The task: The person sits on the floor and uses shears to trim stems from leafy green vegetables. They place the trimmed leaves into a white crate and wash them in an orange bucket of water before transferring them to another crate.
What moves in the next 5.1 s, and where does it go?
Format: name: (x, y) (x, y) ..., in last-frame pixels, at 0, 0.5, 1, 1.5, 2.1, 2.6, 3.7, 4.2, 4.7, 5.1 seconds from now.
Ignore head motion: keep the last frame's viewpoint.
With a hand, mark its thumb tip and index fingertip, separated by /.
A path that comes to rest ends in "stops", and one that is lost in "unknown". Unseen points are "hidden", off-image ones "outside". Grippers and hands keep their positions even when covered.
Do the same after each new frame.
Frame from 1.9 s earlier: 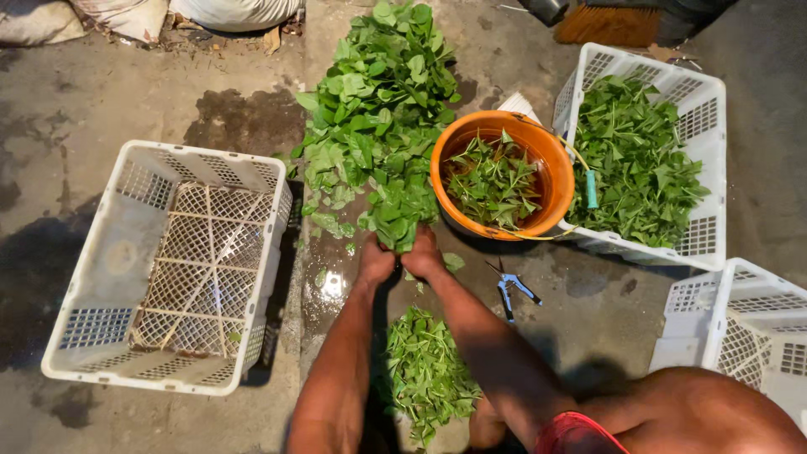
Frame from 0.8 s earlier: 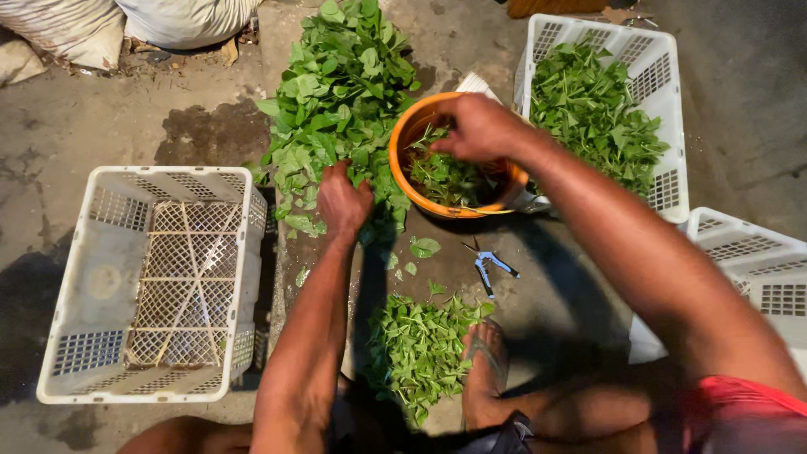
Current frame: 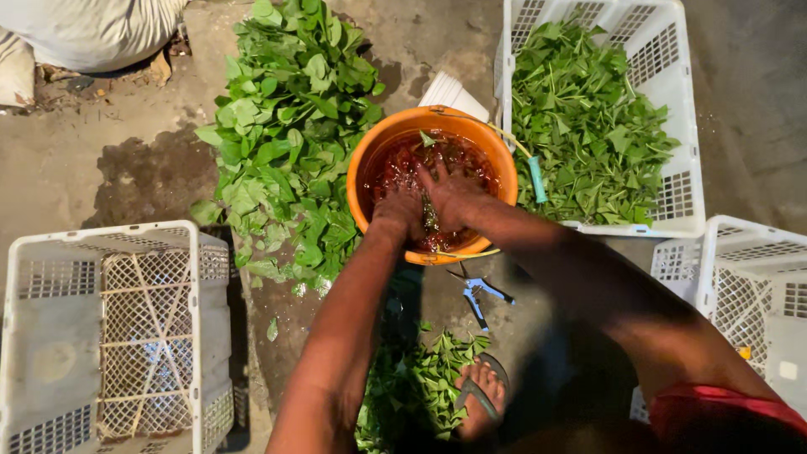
bunch of wet green sprigs: (432, 208) (439, 200) (442, 197) (445, 201) (444, 203) (443, 205) (445, 176) (440, 176) (443, 176) (559, 91)
left hand: (414, 235)/(413, 178) (437, 235)/(424, 165) (449, 224)/(390, 172) (451, 222)/(399, 165) (451, 228)/(423, 184) (454, 216)/(390, 177) (448, 189)/(400, 120) (435, 185)/(394, 117) (443, 184)/(400, 115) (572, 133)/(511, 19)
right hand: (447, 231)/(421, 164) (449, 216)/(431, 161) (424, 166)/(436, 150) (429, 172)/(429, 154) (415, 172)/(430, 161) (416, 175)/(427, 163) (428, 157)/(424, 130) (423, 156)/(420, 125) (426, 154)/(422, 128) (553, 68)/(545, 47)

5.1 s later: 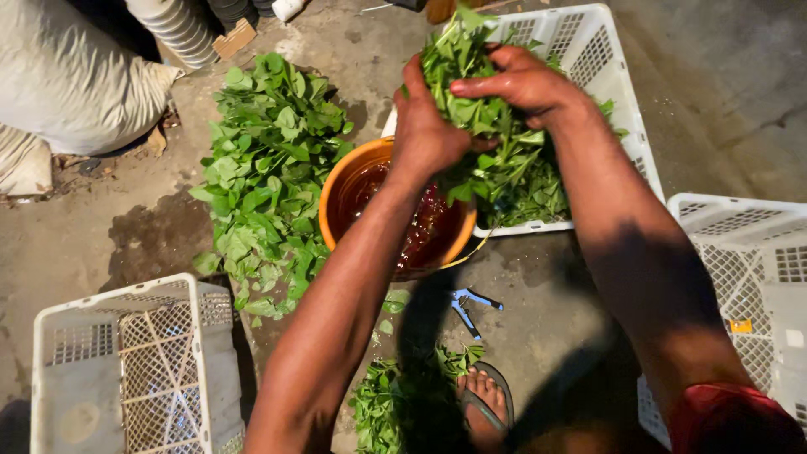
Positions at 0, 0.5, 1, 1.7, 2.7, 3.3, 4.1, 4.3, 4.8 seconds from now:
bunch of wet green sprigs: (482, 107) (559, 140) (546, 143) stops
left hand: (492, 145)/(415, 57) (563, 178)/(512, 106) (421, 130)/(412, 111) (394, 236)/(375, 195) (400, 259)/(396, 234) (396, 248)/(389, 240) (577, 132)/(563, 69) (548, 167)/(540, 113) (475, 178)/(472, 152)
right hand: (458, 92)/(456, 73) (566, 131)/(574, 112) (578, 122)/(620, 67) (376, 194)/(384, 194) (380, 220)/(386, 229) (382, 208)/(382, 226) (575, 93)/(574, 72) (559, 127)/(569, 89) (575, 122)/(590, 85)

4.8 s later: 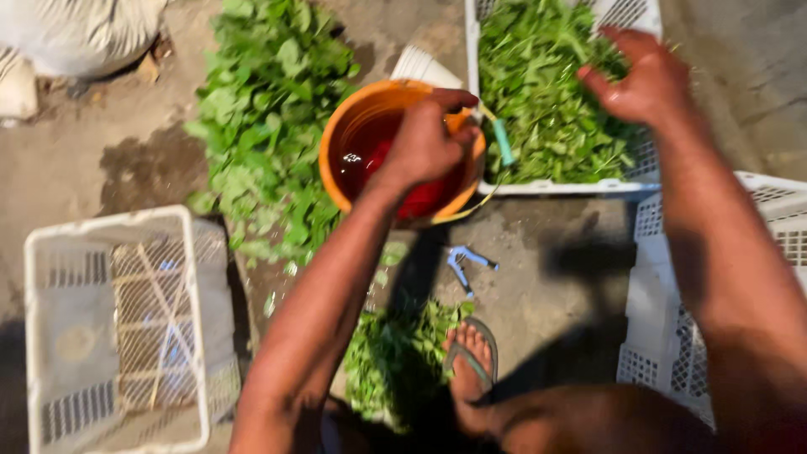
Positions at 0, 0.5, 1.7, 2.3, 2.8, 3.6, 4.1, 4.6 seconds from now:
heap of trimmed green sprigs: (401, 357) (401, 357) (398, 361) (393, 352) (361, 196) (386, 145) (391, 167) (398, 154)
left hand: (470, 136)/(470, 106) (334, 294)/(316, 274) (402, 390)/(344, 346) (399, 370)/(343, 327) (379, 228)/(290, 170) (401, 185)/(359, 140) (373, 182)/(364, 164) (307, 216)/(296, 206)
right hand: (588, 81)/(610, 38) (465, 220)/(457, 183) (353, 354)/(387, 316) (345, 342)/(352, 320) (317, 182)/(330, 166) (372, 151)/(380, 135) (390, 172)/(398, 156) (321, 214)/(319, 201)

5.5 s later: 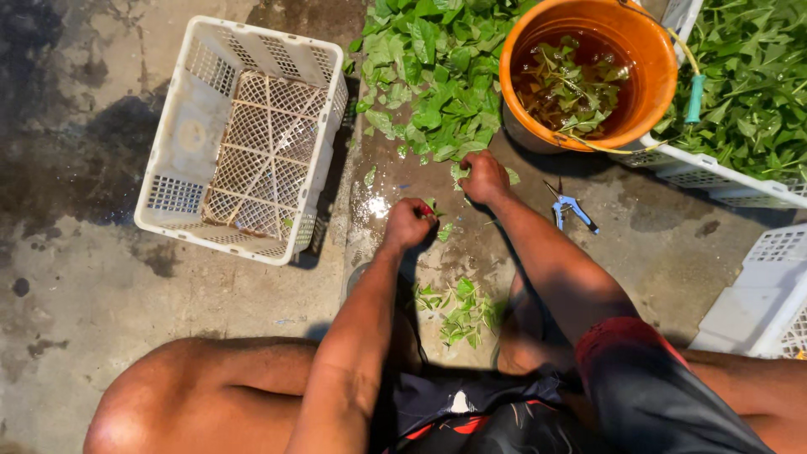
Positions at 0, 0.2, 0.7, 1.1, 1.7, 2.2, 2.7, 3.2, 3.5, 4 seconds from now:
small handful of green leaf scraps: (462, 309) (462, 309) (462, 309) (462, 309) (462, 309) (475, 324) (463, 319) (477, 184) (575, 53) (588, 69)
left hand: (433, 219)/(428, 216) (428, 211)/(422, 205) (412, 229)/(421, 226) (417, 249)/(420, 238) (423, 320)/(419, 306) (463, 351)/(442, 305) (460, 338)/(449, 297) (484, 204)/(474, 168) (582, 74)/(577, 9) (564, 105)/(577, 69)
right hand: (461, 182)/(464, 169) (464, 178)/(467, 171) (456, 180)/(463, 170) (483, 175)/(484, 170) (499, 275)/(487, 265) (505, 334)/(470, 290) (469, 340)/(465, 299) (481, 203)/(480, 174) (576, 84)/(587, 34) (595, 108)/(589, 48)

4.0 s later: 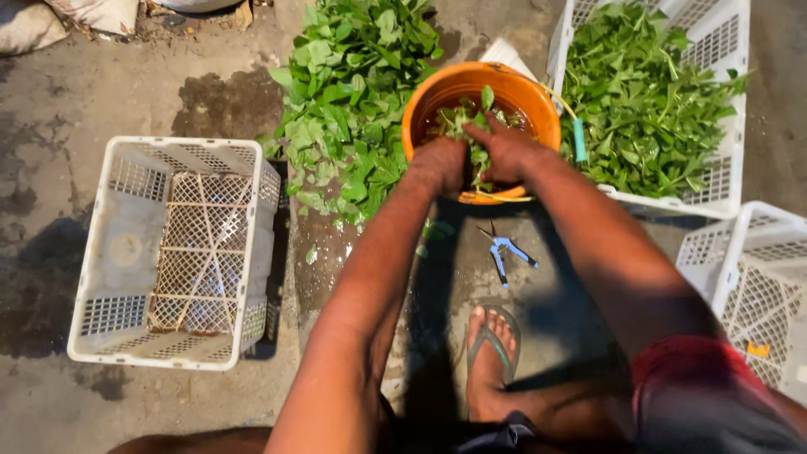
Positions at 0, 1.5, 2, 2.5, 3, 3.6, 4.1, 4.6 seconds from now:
empty stained white crate: (177, 252) (177, 252) (164, 262) (96, 253) (104, 252) (118, 247) stops
left hand: (454, 183)/(458, 148) (196, 281)/(190, 265) (219, 316)/(212, 306) (102, 318)/(85, 311) (167, 311)/(148, 302) (253, 276)/(242, 264) (381, 278)/(389, 248) (325, 231)/(337, 203)
right hand: (486, 177)/(466, 125) (415, 283)/(406, 261) (377, 316)/(350, 290) (294, 323)/(275, 302) (314, 267)/(299, 241) (360, 242)/(347, 219) (401, 250)/(403, 225) (402, 256)/(396, 242)

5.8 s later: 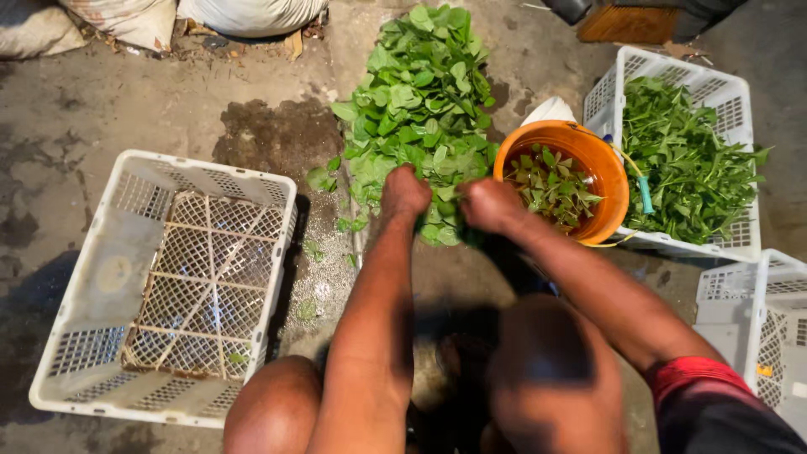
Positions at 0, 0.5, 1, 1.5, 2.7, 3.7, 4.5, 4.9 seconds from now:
orange bucket: (560, 184) (561, 148) (570, 142) (578, 189) (529, 190) stops
left hand: (425, 181)/(414, 171) (498, 167)/(484, 154) (512, 165)/(503, 160) (533, 226)/(520, 222) (401, 254)/(396, 250) (298, 258)/(279, 241) (359, 133)/(310, 122) (394, 159)/(344, 162)
right hand: (470, 203)/(466, 191) (610, 174)/(660, 161) (617, 189)/(654, 191) (652, 233)/(694, 234) (531, 157)/(538, 138) (306, 200)/(296, 182) unknown

